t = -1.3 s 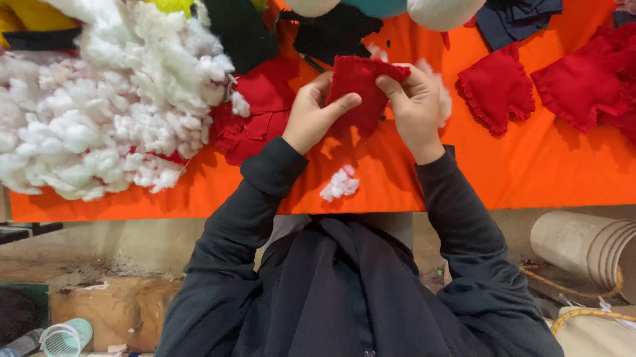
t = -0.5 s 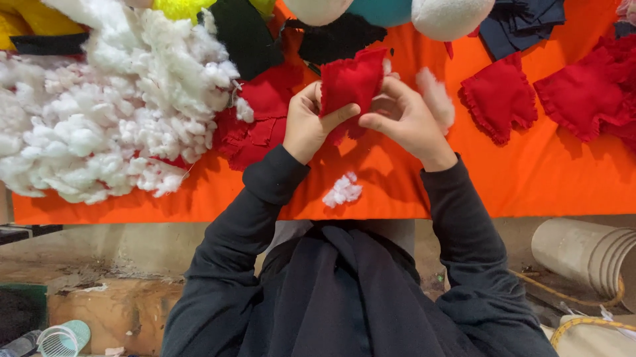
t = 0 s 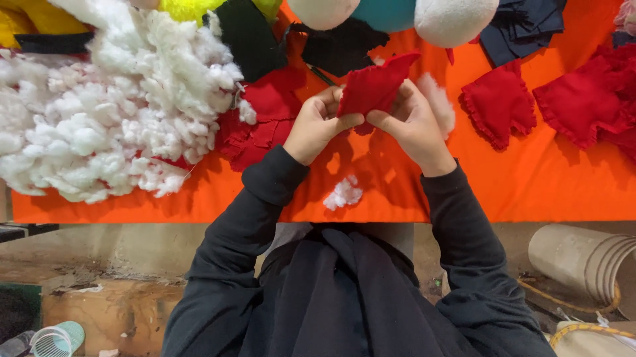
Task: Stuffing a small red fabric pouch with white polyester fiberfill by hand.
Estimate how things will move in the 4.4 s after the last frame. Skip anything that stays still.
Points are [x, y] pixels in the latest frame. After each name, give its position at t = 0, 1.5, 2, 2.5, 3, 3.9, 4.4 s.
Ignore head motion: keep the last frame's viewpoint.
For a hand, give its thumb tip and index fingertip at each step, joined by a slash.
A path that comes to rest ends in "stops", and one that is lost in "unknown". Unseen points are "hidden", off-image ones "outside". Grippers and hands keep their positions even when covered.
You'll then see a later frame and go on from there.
red stuffed fabric pouch: [374, 89] [364, 95] [369, 99] [368, 111] [362, 121] [363, 111] [354, 99]
left hand: [368, 116]/[358, 105] [359, 96]/[356, 87] [360, 102]/[354, 98] [373, 111]/[367, 95] [379, 125]/[369, 108] [370, 107]/[363, 98] [349, 97]/[353, 88]
right hand: [364, 111]/[373, 85] [380, 91]/[376, 77] [371, 97]/[376, 88] [379, 89]/[380, 93] [373, 93]/[377, 101] [369, 105]/[382, 102] [378, 98]/[393, 82]

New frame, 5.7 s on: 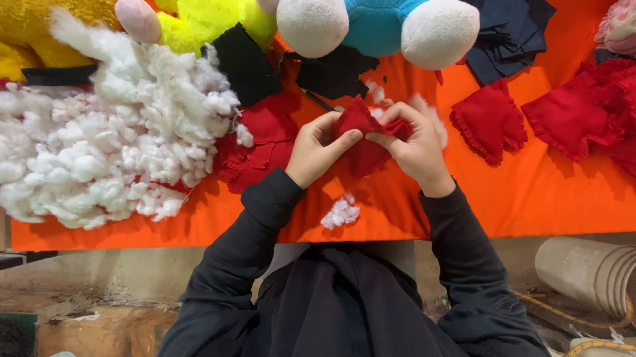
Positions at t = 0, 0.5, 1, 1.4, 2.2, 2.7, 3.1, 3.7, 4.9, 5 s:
red stuffed fabric pouch: [366, 133] [358, 139] [360, 136] [358, 133] [359, 117] [364, 128] [543, 70] [482, 92] [481, 102] [481, 102]
left hand: [364, 131]/[362, 124] [358, 123]/[355, 123] [358, 124]/[354, 122] [363, 136]/[353, 124] [363, 133]/[354, 129] [363, 138]/[358, 132] [342, 124]/[345, 103] [327, 118]/[337, 104] [286, 124]/[269, 104] [270, 114]/[268, 101]
right hand: [367, 133]/[379, 126] [361, 131]/[364, 119] [362, 127]/[366, 123] [362, 130]/[369, 116] [358, 133]/[364, 116] [377, 122]/[376, 117] [557, 95]/[570, 73] [453, 109]/[469, 97] [379, 122]/[367, 119] [378, 122]/[365, 120]

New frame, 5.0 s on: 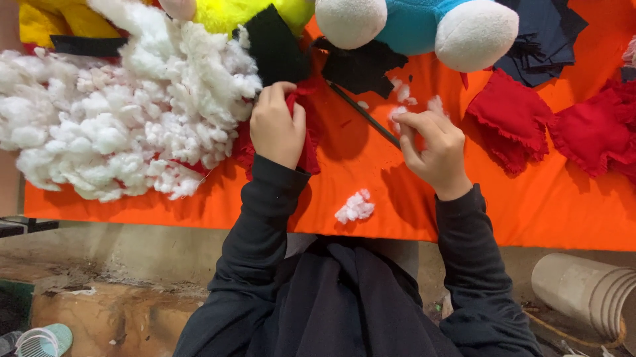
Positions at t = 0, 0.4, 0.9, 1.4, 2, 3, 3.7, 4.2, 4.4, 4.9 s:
red fabric pouch: [296, 101] [330, 91] [372, 113] [417, 100] [395, 106] [395, 115] [355, 133] [364, 118] [368, 112] [378, 96]
red fabric pouch: hidden hidden hidden hidden [306, 140] [304, 131] [299, 100] [323, 107] [313, 112] [296, 121]
left hand: [293, 104]/[292, 91] [317, 91]/[309, 76] [362, 120]/[355, 94] [329, 102]/[326, 87] [297, 106]/[296, 94] [318, 114]/[317, 115] [256, 82]/[273, 68] [289, 99]/[279, 90] [313, 117]/[296, 114] [369, 139]/[368, 121]
right hand: [403, 121]/[391, 118] [391, 125]/[385, 117] [389, 117]/[386, 107] [434, 104]/[430, 101] [407, 115]/[411, 97] [415, 110]/[411, 107] [350, 136]/[352, 138] [346, 133]/[350, 97] [370, 124]/[362, 124] [392, 110]/[395, 107]

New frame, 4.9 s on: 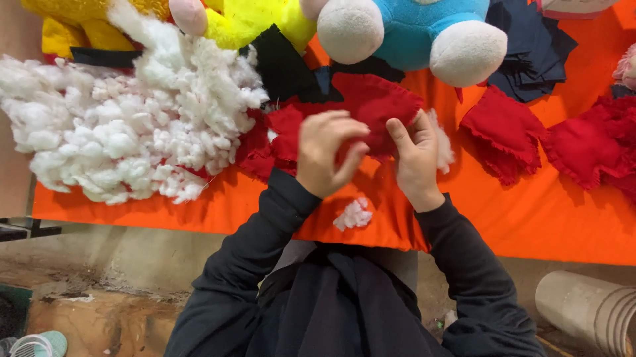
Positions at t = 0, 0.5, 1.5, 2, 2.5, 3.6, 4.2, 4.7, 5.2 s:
red fabric pouch: [378, 107] [384, 120] [382, 129] stops
tuft of white fiberfill: [441, 144] [441, 144] [436, 137] [418, 127] [401, 118] [399, 123] [421, 118] [482, 107] [402, 116]
left hand: [368, 147]/[368, 130] [231, 97]/[191, 70] [382, 145]/[378, 121] [428, 142]/[408, 98] [402, 133]/[398, 104] [387, 122]/[393, 108] [392, 123]/[393, 103] [349, 84]/[344, 75] [400, 133]/[390, 97]
right hand: [392, 121]/[394, 118] [392, 123]/[405, 109] [420, 133]/[427, 118] [423, 114]/[417, 95] [405, 118]/[411, 106] [416, 114]/[421, 102] [403, 116]/[440, 84] [465, 101]/[489, 90] [407, 128]/[415, 112]

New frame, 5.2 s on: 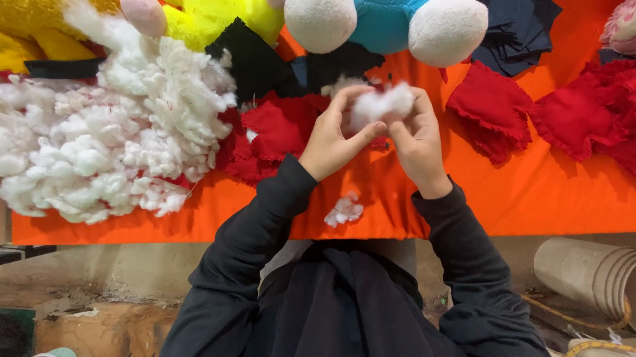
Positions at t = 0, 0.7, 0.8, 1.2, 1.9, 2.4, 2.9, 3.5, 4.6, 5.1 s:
tuft of white fiberfill: [382, 105] [369, 107] [367, 110] [359, 98] [371, 113] [378, 105] [376, 108] [384, 102] [394, 96] [386, 92]
left hand: [382, 122]/[369, 84] [375, 121]/[377, 91] [368, 115]/[371, 101] [365, 105]/[363, 88] [370, 115]/[372, 107] [373, 113]/[373, 102] [369, 110]/[372, 100] [373, 109]/[375, 97] [365, 107]/[357, 90] [377, 118]/[377, 93]
right hand: [391, 115]/[397, 97] [385, 112]/[386, 101] [386, 113]/[386, 104] [420, 89]/[423, 85] [382, 114]/[379, 107] [411, 100]/[429, 93] [414, 101]/[413, 95] [404, 100]/[413, 80] [415, 94]/[444, 85] [396, 107]/[395, 98]

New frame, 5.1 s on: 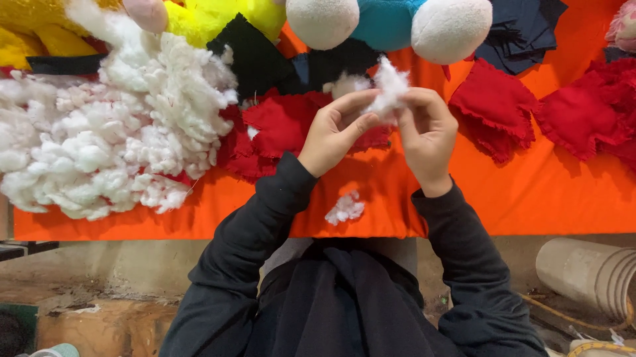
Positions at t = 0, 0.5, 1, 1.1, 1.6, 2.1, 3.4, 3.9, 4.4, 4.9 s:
tuft of white fiberfill: [389, 89] [392, 95] [380, 95] [370, 99] [390, 107] [399, 105] [408, 98] [414, 101] [383, 110] [396, 101]
left hand: [380, 116]/[380, 90] [375, 105]/[364, 69] [377, 108]/[366, 91] [376, 114]/[358, 92] [385, 123]/[382, 107] [372, 106]/[371, 100] [375, 109]/[377, 102] [374, 111]/[376, 113] [373, 110]/[376, 107] [369, 103]/[370, 89]
right hand: [399, 104]/[399, 95] [417, 96]/[427, 83] [413, 93]/[419, 87] [388, 111]/[389, 98] [388, 110]/[387, 109] [415, 94]/[427, 91] [403, 106]/[425, 71] [404, 101]/[427, 74] [384, 110]/[379, 97] [408, 98]/[409, 88]

